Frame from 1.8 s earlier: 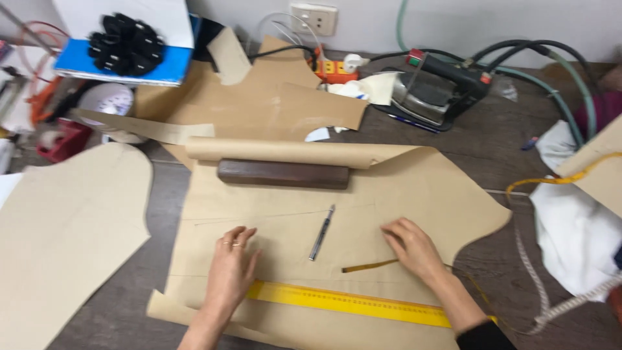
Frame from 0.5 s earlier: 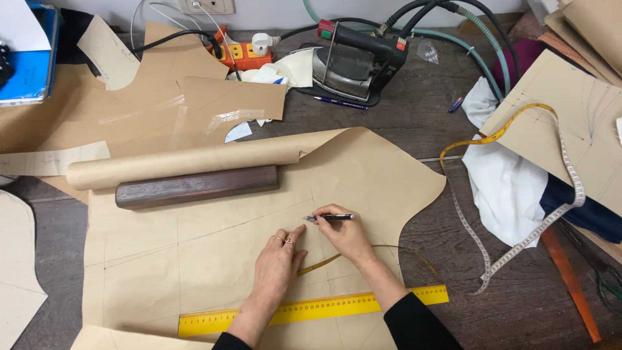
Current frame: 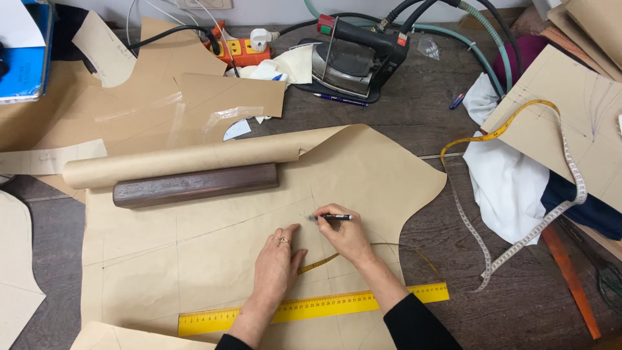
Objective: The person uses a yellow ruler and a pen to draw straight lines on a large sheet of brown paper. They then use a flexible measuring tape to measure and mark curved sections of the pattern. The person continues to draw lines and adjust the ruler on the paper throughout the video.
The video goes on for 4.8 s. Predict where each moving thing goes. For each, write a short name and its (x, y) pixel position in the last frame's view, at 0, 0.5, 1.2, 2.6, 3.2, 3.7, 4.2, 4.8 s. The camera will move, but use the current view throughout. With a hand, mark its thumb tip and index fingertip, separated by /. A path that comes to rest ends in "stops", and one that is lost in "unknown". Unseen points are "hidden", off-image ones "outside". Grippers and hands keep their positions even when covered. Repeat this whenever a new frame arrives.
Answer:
black and silver pen: (331, 217) (331, 209) (246, 255) (281, 253) stops
left hand: (303, 251)/(298, 227) (302, 247)/(296, 239) (245, 273)/(234, 247) (304, 200)/(315, 197) (303, 201)/(313, 197) (309, 196)/(303, 206) (310, 198)/(304, 205) (323, 207)/(318, 210)
right hand: (319, 219)/(314, 217) (320, 213)/(313, 205) (311, 267)/(313, 260) (333, 208)/(333, 210) (333, 209)/(334, 211) stops

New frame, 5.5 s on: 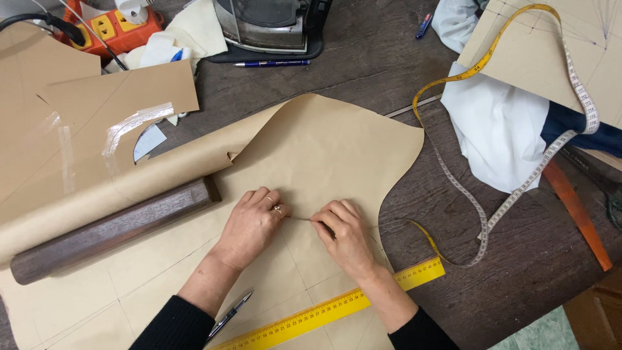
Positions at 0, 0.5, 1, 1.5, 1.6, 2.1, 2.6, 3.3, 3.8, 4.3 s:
left hand: (286, 214)/(281, 218) (288, 216)/(285, 217) (302, 219)/(298, 223) (299, 222)/(299, 222) (299, 223)/(301, 222) (301, 221)/(301, 221) (323, 220)/(320, 222) stops
right hand: (314, 221)/(314, 221) (316, 220)/(314, 221) (318, 223)/(314, 220) (335, 222)/(335, 221) (335, 221)/(335, 221) (337, 221)/(336, 221) (338, 222)/(336, 221) (360, 226)/(359, 225) stops

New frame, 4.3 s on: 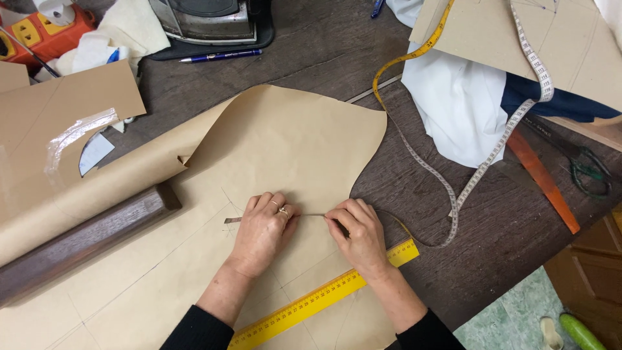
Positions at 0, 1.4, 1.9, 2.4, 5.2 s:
yellow and white measuring tape: (375, 86) (393, 111) (394, 113) (399, 112) hidden
yellow ruler: (300, 308) (300, 308) (300, 308) (300, 308) (272, 321)
left hand: (293, 219)/(292, 218) (323, 217)/(321, 211) (323, 217)/(323, 210) (321, 220)/(316, 218) (358, 296)/(349, 290)
right hand: (328, 219)/(328, 220) (367, 240)/(367, 241) (367, 240)/(367, 243) (364, 247)/(367, 242) outside

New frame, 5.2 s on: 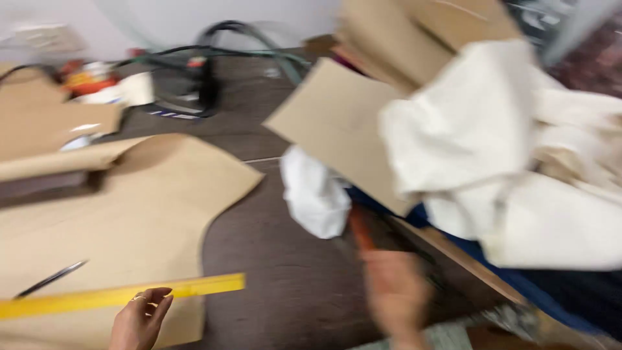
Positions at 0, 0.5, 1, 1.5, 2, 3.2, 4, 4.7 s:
yellow ruler: (102, 298) (100, 301) (34, 321) (97, 322) (102, 325) (98, 339) (104, 337) (102, 335)
left hand: (170, 298)/(171, 294) (53, 328)/(54, 326) (90, 342)/(95, 335) outside/(84, 341) outside/(99, 340) outside outside outside
right hand: (401, 280)/(389, 276) (102, 311)/(100, 288) (46, 325)/(68, 320) (79, 348)/(85, 346) (97, 333)/(93, 320) (105, 330)/(92, 320) (105, 326)/(94, 314) (107, 325)/(96, 313)

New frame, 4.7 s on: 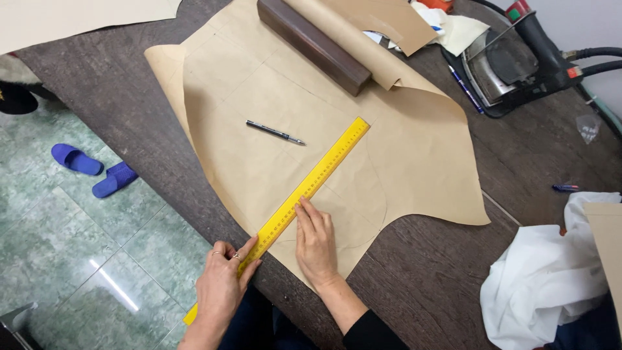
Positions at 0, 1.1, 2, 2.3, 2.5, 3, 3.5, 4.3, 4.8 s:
yellow ruler: (281, 219) (281, 219) (309, 202) (337, 196) (336, 193) (378, 227) (431, 297) (450, 273) (450, 273)
left hand: (258, 262)/(254, 238) (259, 262)/(254, 238) (277, 240)/(280, 221) (306, 229)/(309, 213) (289, 195)/(282, 188) (218, 179)/(224, 132) (213, 185)/(215, 122) stops
right hand: (297, 222)/(297, 204) (283, 232)/(297, 206) (308, 218)/(307, 213) (329, 208)/(324, 210) (332, 205)/(324, 206) (371, 247)/(374, 246) (413, 299)/(432, 309) (335, 192)/(372, 177) (313, 208)/(353, 188)

